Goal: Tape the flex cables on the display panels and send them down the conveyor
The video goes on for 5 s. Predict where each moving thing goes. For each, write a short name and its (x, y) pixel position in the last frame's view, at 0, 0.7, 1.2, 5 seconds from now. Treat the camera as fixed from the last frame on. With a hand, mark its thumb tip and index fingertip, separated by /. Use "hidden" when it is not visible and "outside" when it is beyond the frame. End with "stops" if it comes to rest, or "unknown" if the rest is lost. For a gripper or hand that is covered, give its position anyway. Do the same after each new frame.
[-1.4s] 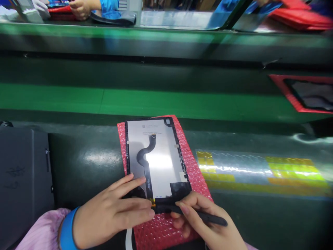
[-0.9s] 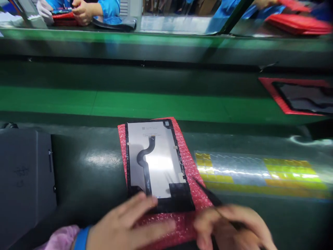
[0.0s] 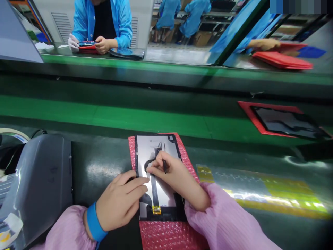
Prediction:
black tweezers: (164, 160) (232, 151) hidden hidden
display panel on red bubble wrap: (159, 177) (163, 175) (153, 139) (76, 105)
display panel on red bubble wrap: (287, 122) (287, 122) (280, 117) (151, 179)
white tape strip: (148, 178) (158, 161) (163, 152) hidden
small yellow tape piece: (157, 210) (157, 211) (160, 161) hidden
left hand: (135, 195)/(148, 193) (147, 210)/(158, 191) (160, 162)/(160, 145) (132, 223)/(150, 220)
right hand: (147, 169)/(161, 168) (210, 143)/(219, 150) (281, 139)/(271, 137) unknown

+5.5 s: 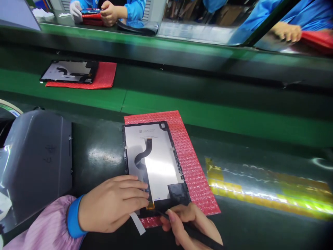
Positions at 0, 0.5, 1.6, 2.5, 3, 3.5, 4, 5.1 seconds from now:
black tweezers: hidden (193, 234) (213, 231) (159, 166) (153, 156) (220, 143) (274, 190) (262, 188)
display panel on red bubble wrap: (154, 167) (154, 167) (154, 167) (154, 167) (154, 167) (154, 164) (149, 95) (145, 83)
white tape strip: (137, 223) (138, 222) (145, 236) (131, 181) (131, 170) hidden hidden (143, 95)
left hand: (130, 206)/(151, 208) (131, 206)/(152, 207) (143, 208)/(158, 207) outside (125, 186)/(135, 187) (146, 229)/(165, 213) (184, 114)/(186, 89) (210, 214)/(224, 195)

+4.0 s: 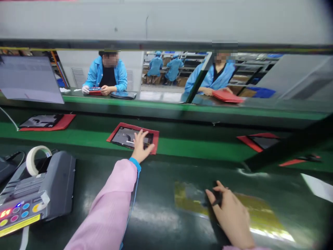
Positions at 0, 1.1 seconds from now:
black tweezers: (217, 198) (195, 190)
display panel on red bubble wrap: (131, 138) (125, 134)
left hand: (152, 148)/(150, 134) (177, 222)/(184, 204)
right hand: (210, 191)/(215, 192) (184, 183)/(186, 190)

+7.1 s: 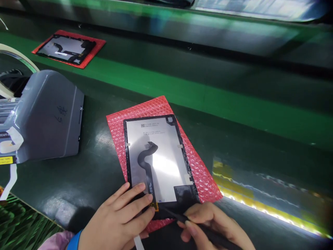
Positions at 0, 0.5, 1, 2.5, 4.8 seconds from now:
black tweezers: hidden hidden (173, 167) (300, 179) outside
display panel on red bubble wrap: (159, 165) (159, 165) (159, 165) (173, 100) hidden
white tape strip: (138, 243) (131, 242) hidden hidden hidden

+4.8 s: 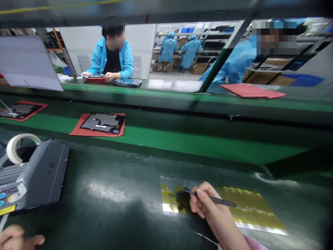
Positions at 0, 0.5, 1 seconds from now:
white tape strip: (4, 222) (80, 194) (129, 177)

